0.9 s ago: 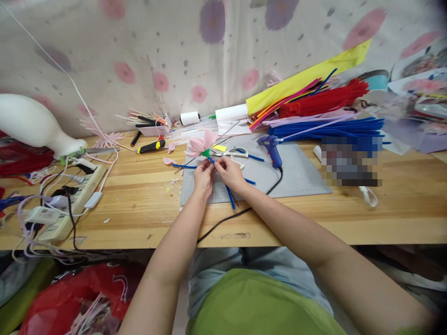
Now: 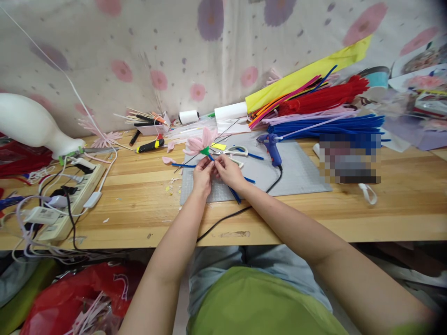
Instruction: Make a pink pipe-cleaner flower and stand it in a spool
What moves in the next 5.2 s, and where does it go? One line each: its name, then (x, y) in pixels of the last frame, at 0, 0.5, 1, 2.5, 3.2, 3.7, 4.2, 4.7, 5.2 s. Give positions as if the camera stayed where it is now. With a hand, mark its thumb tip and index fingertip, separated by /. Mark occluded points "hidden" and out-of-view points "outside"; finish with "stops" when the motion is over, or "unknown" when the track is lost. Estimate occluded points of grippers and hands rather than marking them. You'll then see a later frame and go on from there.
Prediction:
pink flower on wire stem: (204, 147) (203, 147) (202, 149) (211, 144) (203, 148) (203, 149) (198, 148) (193, 146) (194, 141)
blue pipe cleaner: (231, 191) (235, 194) (236, 194) (239, 179) (234, 183) (234, 183) (230, 177) (213, 165) (215, 161)
left hand: (216, 162)/(212, 157) (210, 157)/(212, 156) (207, 157)/(211, 157) (210, 157)/(209, 161) (212, 154)/(212, 157) (212, 157)/(211, 158) (206, 154)/(205, 155) (202, 154)/(201, 154) (202, 147)/(201, 148)
right hand: (215, 162)/(215, 165) (216, 162)/(217, 165) (216, 163)/(217, 165) (223, 160)/(229, 162) (214, 161)/(221, 165) (213, 163)/(219, 165) (215, 168)/(216, 172) (216, 171)/(217, 177) (221, 170)/(221, 174)

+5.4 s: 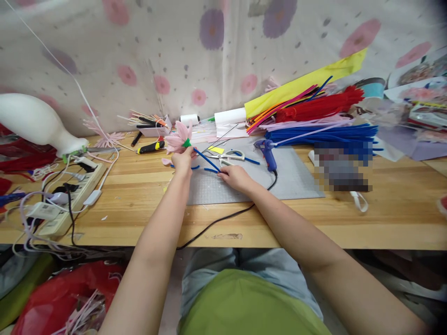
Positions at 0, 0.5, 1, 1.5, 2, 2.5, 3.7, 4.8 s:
pink flower on wire stem: (183, 141) (185, 142) (205, 143) (210, 140) (215, 137) (209, 143) (182, 147) hidden
blue pipe cleaner: (212, 165) (205, 173) (205, 188) (187, 181) (218, 181) (225, 181) (206, 169) hidden
left hand: (193, 147)/(192, 147) (191, 150)/(190, 149) (206, 155)/(207, 155) (202, 152)/(211, 156) (197, 151)/(200, 158) (217, 155)/(218, 155) (191, 153)/(192, 155) unknown
right hand: (219, 174)/(219, 179) (222, 170)/(217, 167) (210, 150)/(210, 154) (206, 148)/(212, 149) (214, 147)/(220, 149) unknown

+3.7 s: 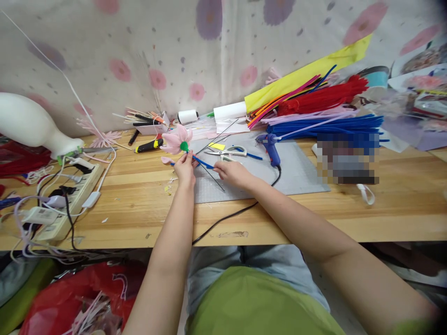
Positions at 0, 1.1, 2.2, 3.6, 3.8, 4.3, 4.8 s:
pink flower on wire stem: (182, 144) hidden (194, 144) (205, 146) stops
blue pipe cleaner: (208, 167) hidden (209, 182) (223, 184) stops
blue pipe cleaner: hidden (218, 169) (223, 141) (234, 188) stops
white-handled scissors: (232, 152) (232, 152) (226, 140) stops
blue pipe cleaner: (254, 156) (254, 156) (245, 140) (247, 136) stops
small yellow piece: (218, 146) (218, 146) (217, 138) (220, 134) stops
right hand: (214, 170)/(215, 173) (223, 171)/(224, 168) (226, 149)/(229, 146) (216, 166)/(216, 171) (217, 166)/(217, 171) (214, 169)/(216, 172) (216, 168)/(217, 175)

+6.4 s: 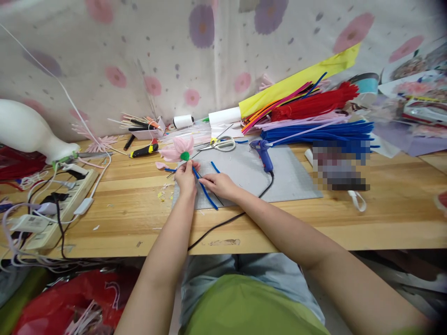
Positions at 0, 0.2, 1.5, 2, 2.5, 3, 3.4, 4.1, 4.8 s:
pink flower on wire stem: (182, 152) (181, 153) (184, 154) (185, 152) (184, 151) (200, 152) (204, 153) (201, 152) (198, 152)
blue pipe cleaner: (205, 190) (205, 191) (211, 184) (206, 170) (204, 188) (203, 194) (203, 196) (208, 195) (216, 194)
blue hot glue gun: (263, 152) (263, 152) (263, 152) (263, 152) (263, 152) (263, 152) (262, 150) (264, 148) (253, 151)
left hand: (191, 159)/(193, 162) (188, 160)/(191, 162) (193, 159)/(195, 161) (193, 159)/(197, 158) (192, 159)/(193, 161) (205, 161)/(205, 164) stops
right hand: (200, 181)/(204, 186) (197, 184)/(204, 188) (208, 183)/(211, 185) (212, 173)/(211, 179) (211, 175)/(212, 180) (258, 182)/(273, 184) (257, 160)/(266, 156) (255, 156)/(258, 155) (250, 163)/(246, 159)

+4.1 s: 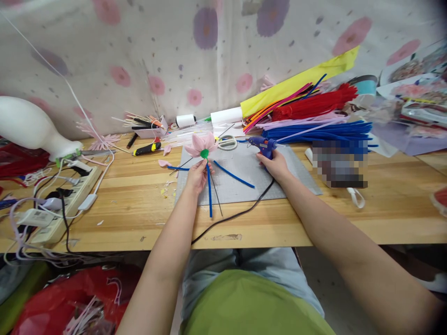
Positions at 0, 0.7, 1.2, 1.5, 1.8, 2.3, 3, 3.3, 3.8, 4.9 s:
pink flower on wire stem: (203, 150) (201, 149) (205, 150) (209, 149) (213, 149) (207, 148) (209, 152) stops
blue hot glue gun: (265, 146) (255, 149) (246, 149) (249, 152) (243, 158) (251, 153) (244, 156) (241, 155) (238, 156) (237, 156)
left hand: (208, 159)/(209, 161) (210, 159)/(209, 162) (212, 162)/(212, 159) (216, 165)/(215, 160) (219, 169)/(219, 162) (216, 168)/(214, 160) (222, 172)/(219, 164) stops
right hand: (256, 154)/(259, 153) (251, 160)/(248, 157) (241, 158)/(238, 158) (242, 160)/(243, 166) (235, 165)/(237, 170) (243, 161)/(243, 166) (238, 165)/(244, 168) (234, 164)/(241, 167) stops

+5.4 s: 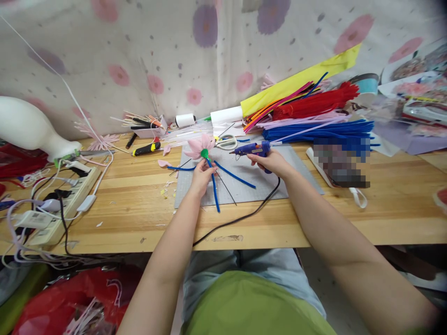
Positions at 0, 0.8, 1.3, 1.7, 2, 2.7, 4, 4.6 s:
blue pipe cleaner: (235, 177) (235, 177) (235, 177) (229, 165) (234, 172) (230, 165) (235, 178) (235, 178)
left hand: (218, 169)/(213, 161) (206, 157)/(210, 153) (208, 160)/(208, 157) (205, 158)/(209, 155) (208, 159)/(207, 158) (205, 159)/(207, 157) (213, 158)/(211, 165) (208, 164)/(209, 162)
right hand: (247, 155)/(253, 164) (253, 158)/(265, 151) (239, 175)/(245, 173) (234, 168)/(234, 169) (230, 166)/(230, 168) (232, 170)/(233, 170) (250, 158)/(255, 156) (244, 156)/(245, 158)

